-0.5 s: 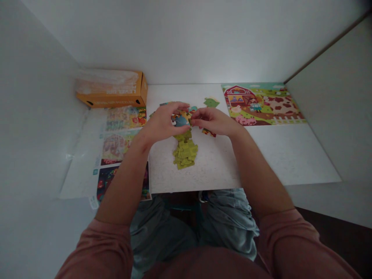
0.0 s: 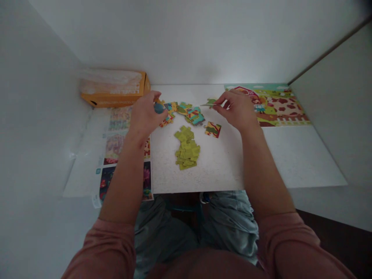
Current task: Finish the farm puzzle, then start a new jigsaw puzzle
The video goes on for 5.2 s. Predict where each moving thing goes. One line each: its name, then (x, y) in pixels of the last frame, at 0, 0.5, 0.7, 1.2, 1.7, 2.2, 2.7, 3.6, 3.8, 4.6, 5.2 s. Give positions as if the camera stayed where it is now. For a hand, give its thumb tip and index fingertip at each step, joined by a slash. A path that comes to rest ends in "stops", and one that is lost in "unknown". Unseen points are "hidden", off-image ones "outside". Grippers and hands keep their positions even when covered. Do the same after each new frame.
cream, teal and green puzzle piece: hidden hidden hidden hidden (164, 109) (173, 109) (170, 108) (165, 105) (183, 98) (195, 88) (195, 88)
blue and yellow puzzle piece: (159, 108) (159, 104) (159, 103) (158, 100) stops
left hand: (166, 113)/(166, 97) (167, 124)/(161, 105) (166, 123)/(162, 107) (166, 117)/(158, 103) (163, 118)/(153, 100) (167, 118)/(165, 108) (163, 105)/(157, 88) (171, 108)/(167, 95) (174, 110)/(171, 95) (179, 118)/(183, 108) (166, 116)/(163, 102)
right hand: (221, 108)/(219, 105) (201, 120)/(202, 110) (203, 124)/(202, 112) (202, 127)/(202, 111) (203, 130)/(202, 117) (211, 129)/(205, 115) (212, 123)/(207, 108) (211, 120)/(208, 109) (210, 119)/(206, 109) (215, 108)/(214, 100) (199, 122)/(192, 118)

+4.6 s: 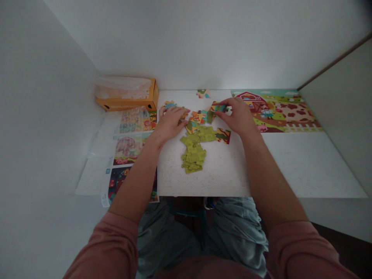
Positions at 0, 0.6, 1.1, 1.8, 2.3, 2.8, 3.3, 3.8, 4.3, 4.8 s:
left hand: (187, 122)/(190, 113) (174, 120)/(172, 107) (180, 127)/(176, 113) (181, 122)/(181, 112) (188, 117)/(188, 111) (183, 118)/(181, 110) (194, 138)/(194, 131) (192, 143)/(192, 131) (192, 124)/(192, 118) (190, 125)/(189, 120)
right hand: (222, 113)/(222, 105) (206, 127)/(199, 122) (202, 131)/(198, 121) (213, 114)/(212, 107) (201, 127)/(201, 114) (218, 141)/(211, 127) (218, 127)/(214, 123) (217, 118)/(210, 112) (215, 130)/(213, 124) (212, 134)/(207, 126)

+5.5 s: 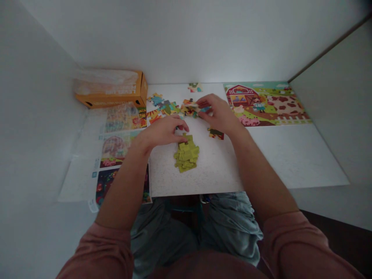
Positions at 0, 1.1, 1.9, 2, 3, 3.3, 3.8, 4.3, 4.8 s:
stack of green-backed puzzle pieces: (187, 157) (187, 157) (187, 157) (187, 157) (188, 160) (188, 157) (191, 163) (194, 117) (188, 112)
left hand: (187, 139)/(189, 131) (182, 144)/(188, 130) (178, 116)/(179, 111) (177, 115)/(179, 110) (179, 113)/(174, 105) (178, 112)/(174, 105) (178, 111)/(175, 106) (180, 105)/(182, 108) (186, 110)/(186, 108)
right hand: (207, 112)/(202, 104) (210, 126)/(210, 116) (220, 107)/(223, 97) (220, 106)/(223, 96) (200, 172)/(186, 151) (196, 168)/(183, 150) (201, 171)/(191, 156) (201, 125)/(195, 116) (202, 117)/(197, 100)

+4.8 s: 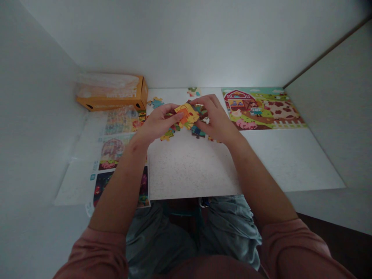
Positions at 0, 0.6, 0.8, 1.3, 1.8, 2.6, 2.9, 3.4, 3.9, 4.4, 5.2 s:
maroon, orange and green puzzle piece: (216, 135) (216, 135) (216, 135) (216, 135) (216, 135) hidden hidden hidden (249, 150) (253, 149) (253, 149)
stack of green-backed puzzle pieces: (187, 115) (181, 114) (182, 117) (173, 114) (174, 118) hidden hidden hidden hidden hidden hidden
blue and cream elephant puzzle piece: (198, 132) (198, 132) (198, 132) (198, 132) (198, 132) (213, 160) (221, 164) (218, 168) (221, 167) stops
left hand: (185, 114)/(186, 112) (177, 109)/(177, 109) (181, 111)/(181, 111) (171, 111)/(170, 108) (170, 113)/(166, 104) (191, 129)/(190, 109) (202, 150)/(210, 126) (206, 182)/(216, 162) (202, 193)/(203, 169) (200, 192)/(190, 164) (186, 148)/(174, 126)
right hand: (201, 121)/(196, 105) (202, 121)/(198, 110) (200, 121)/(196, 108) (213, 108)/(211, 98) (204, 117)/(203, 105) (222, 175)/(222, 150) (238, 183)/(236, 164) (245, 182)/(234, 166) (253, 187)/(247, 167) (208, 178)/(201, 156) (210, 139)/(209, 123)

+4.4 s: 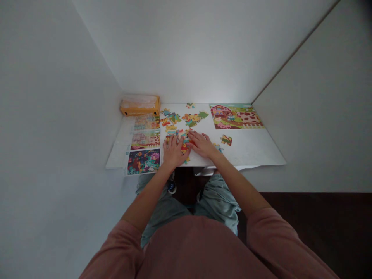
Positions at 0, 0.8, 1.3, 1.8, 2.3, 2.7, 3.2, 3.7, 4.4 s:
left hand: (189, 150)/(185, 138) (183, 132)/(178, 121) (189, 137)/(188, 127) (185, 140)/(181, 128) (188, 131)/(185, 122) (184, 125)/(180, 116) (189, 129)/(188, 120) (176, 136)/(174, 124) (153, 153)/(150, 142)
right hand: (193, 144)/(190, 134) (197, 129)/(196, 121) (199, 132)/(197, 124) (196, 129)/(194, 122) (198, 127)/(198, 120) (196, 116)/(197, 110) (188, 114)/(187, 109) (224, 141)/(222, 131) (229, 144)/(228, 135)

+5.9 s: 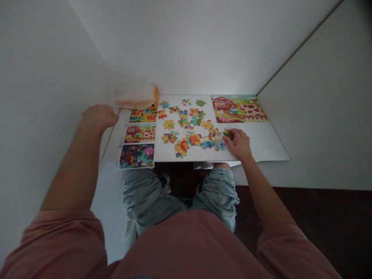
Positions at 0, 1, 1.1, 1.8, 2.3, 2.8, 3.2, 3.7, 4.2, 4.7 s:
blue and cream elephant puzzle piece: (207, 144) (207, 144) (207, 144) (207, 144) (207, 144) (213, 141) (212, 141) (212, 139) stops
right hand: (229, 139)/(230, 131) (227, 145)/(224, 136) (218, 149)/(216, 138) (209, 151)/(208, 139) (227, 143)/(229, 132) (223, 149)/(222, 139) (218, 147)/(218, 138) (217, 147)/(218, 136) (218, 153)/(222, 135) (221, 153)/(227, 131)

